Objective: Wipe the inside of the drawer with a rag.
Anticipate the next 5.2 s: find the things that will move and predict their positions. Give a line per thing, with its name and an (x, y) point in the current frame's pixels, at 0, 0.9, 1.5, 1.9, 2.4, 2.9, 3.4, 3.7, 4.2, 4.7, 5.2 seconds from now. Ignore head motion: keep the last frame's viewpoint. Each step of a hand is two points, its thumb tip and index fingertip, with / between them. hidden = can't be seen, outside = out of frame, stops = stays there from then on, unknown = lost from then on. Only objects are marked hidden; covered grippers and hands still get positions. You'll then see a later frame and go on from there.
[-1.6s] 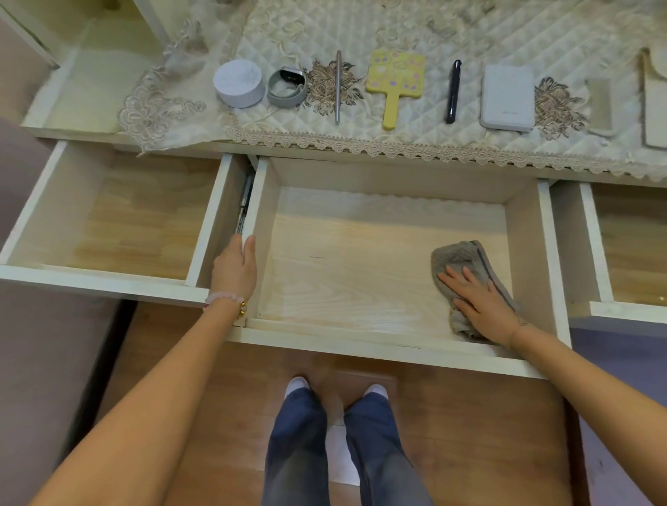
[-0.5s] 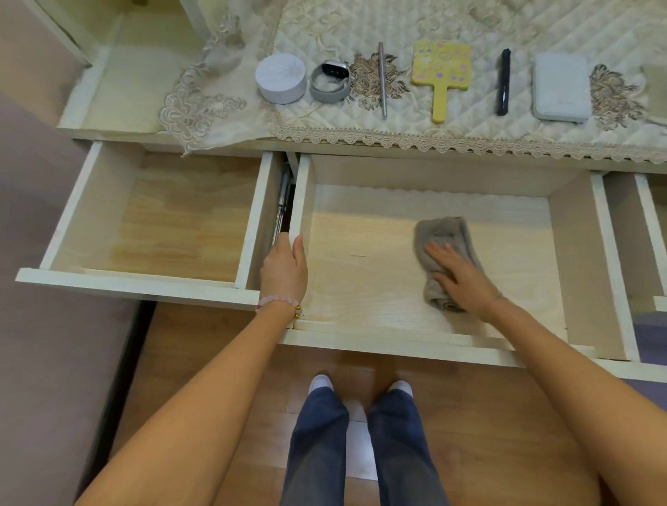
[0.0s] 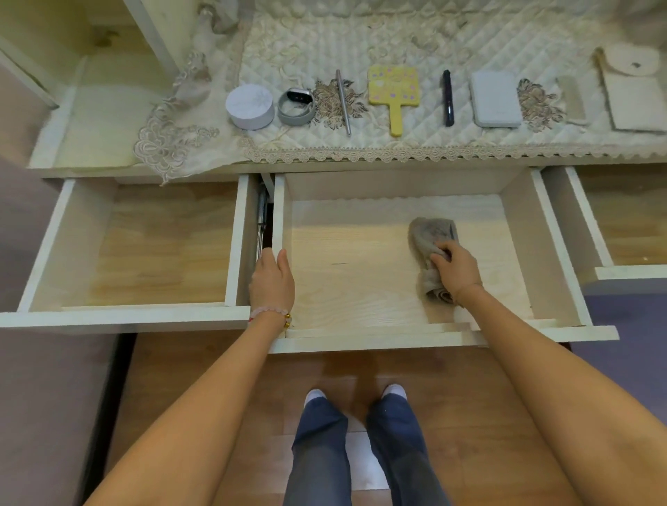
gray cleaning rag: (432, 256) (665, 272) outside outside (666, 193) (641, 209) (649, 234) (648, 243) (645, 227) (658, 204) (588, 202)
small white drawer with wooden bottom: (620, 224) (620, 224) (620, 224) (620, 224) (622, 236) (627, 238) (651, 249) (664, 249) outside outside outside
left hand: (280, 250)/(277, 261) (544, 288)/(522, 267) (617, 240)/(590, 216) (615, 207)/(585, 176) (581, 191)/(550, 191) (576, 196)/(558, 198) (582, 222)/(557, 211) (592, 217)/(566, 209) (584, 200)/(567, 195) stops
right hand: (436, 252)/(436, 244) outside outside outside outside (635, 226)/(625, 200) (647, 255)/(632, 229) (650, 263)/(634, 238) (652, 240)/(642, 217) (651, 221)/(651, 194) (579, 211)/(569, 194)

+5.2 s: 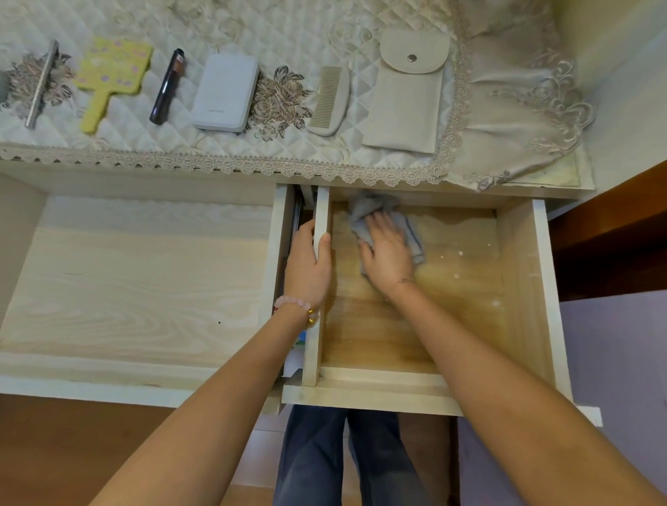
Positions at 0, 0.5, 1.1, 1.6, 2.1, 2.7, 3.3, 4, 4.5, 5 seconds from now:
gray cleaning rag: (381, 227) (387, 227) (437, 249) (359, 266) (459, 277) (357, 319) (356, 334) (439, 330) (433, 330) (439, 288)
right hand: (366, 238)/(366, 215) (387, 245)/(377, 219) (435, 272)/(434, 246) (358, 299)/(344, 272) (456, 304)/(448, 277) (368, 325)/(349, 312) (366, 350)/(342, 318) (462, 332)/(437, 302) (439, 346)/(427, 297) (431, 273)/(442, 255)

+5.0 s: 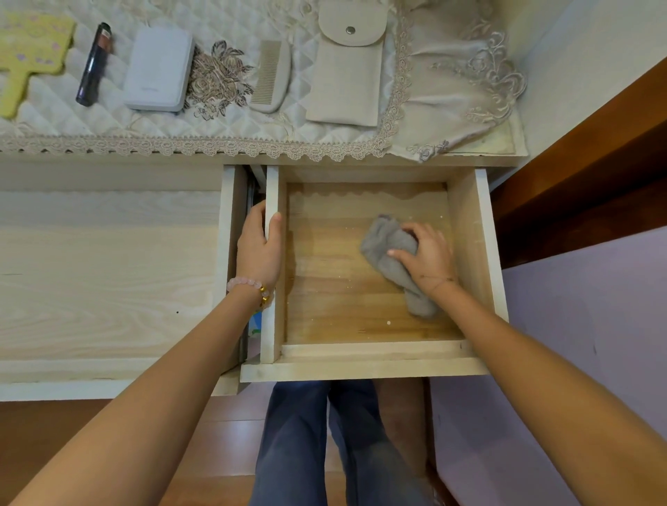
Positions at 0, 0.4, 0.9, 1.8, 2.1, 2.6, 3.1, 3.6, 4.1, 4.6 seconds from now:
gray cleaning rag: (396, 261) (395, 234) (421, 225) (375, 255) (386, 258) (360, 225) (265, 269) outside hidden hidden
left hand: (275, 213)/(278, 200) (276, 213)/(277, 201) (275, 213)/(278, 201) (277, 212)/(274, 198) (269, 217)/(263, 186) (183, 225)/(172, 182) (24, 389)/outside unknown
right hand: (387, 248)/(397, 229) (378, 249)/(386, 212) (415, 220)/(425, 193) (370, 256)/(377, 227) (384, 238)/(399, 206) (352, 202)/(373, 140) (236, 239)/(227, 154) outside unknown

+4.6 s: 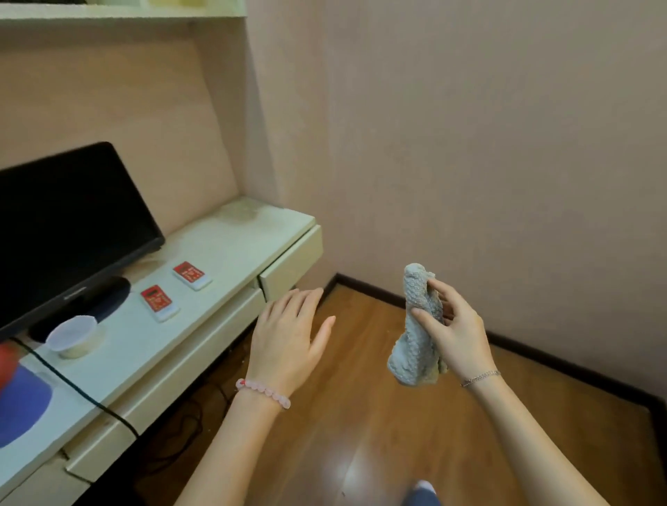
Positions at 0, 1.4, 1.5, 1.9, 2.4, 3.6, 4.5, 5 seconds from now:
gray cleaning rag: (416, 327) (247, 179) (241, 179) (229, 180) (220, 168) (245, 208) (242, 251) (239, 252)
left hand: (328, 317)/(316, 293) (209, 182)/(199, 179) (218, 177)/(209, 174) (215, 168)/(211, 164) (206, 160)/(202, 155) (216, 197)/(211, 204) (209, 249)/(204, 244) (201, 244)/(194, 245)
right hand: (413, 308)/(421, 277) (241, 176)/(237, 156) (235, 175)/(231, 156) (225, 179)/(217, 161) (212, 163)/(210, 153) (237, 186)/(242, 184) (240, 229)/(237, 224) (238, 220)/(235, 218)

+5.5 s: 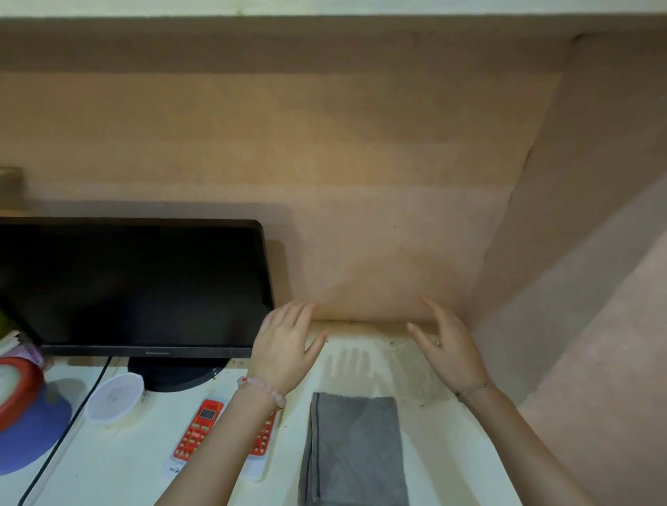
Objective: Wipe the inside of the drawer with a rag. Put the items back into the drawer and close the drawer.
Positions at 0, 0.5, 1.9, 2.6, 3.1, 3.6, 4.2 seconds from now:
left hand: (326, 330)/(315, 306) (330, 315)/(316, 287) outside/(520, 482) unknown
right hand: (408, 325)/(419, 296) (435, 312)/(445, 272) unknown

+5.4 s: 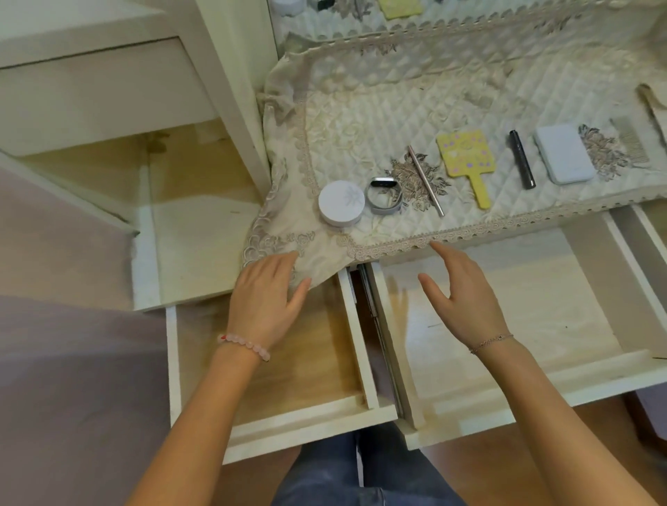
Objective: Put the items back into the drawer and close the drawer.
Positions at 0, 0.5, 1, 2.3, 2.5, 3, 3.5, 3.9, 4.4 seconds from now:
gray-strap smartwatch: (384, 194) (384, 194) (384, 194) (384, 194) (388, 198) (394, 208) (395, 217) (393, 221) (446, 200)
left hand: (304, 279)/(293, 257) (326, 252)/(313, 236) (383, 231)/(368, 213) (394, 210)/(387, 203) (394, 216)/(391, 211) (386, 222)/(376, 225) (378, 225)/(377, 223) (382, 226)/(376, 226) (434, 209)/(427, 199)
right hand: (421, 272)/(431, 238) (440, 241)/(448, 210) (489, 208)/(493, 182) (511, 194)/(512, 172) (508, 196)/(509, 174) (505, 202)/(504, 179) (505, 208)/(506, 185) (506, 213)/(509, 189) (548, 201)/(551, 176)

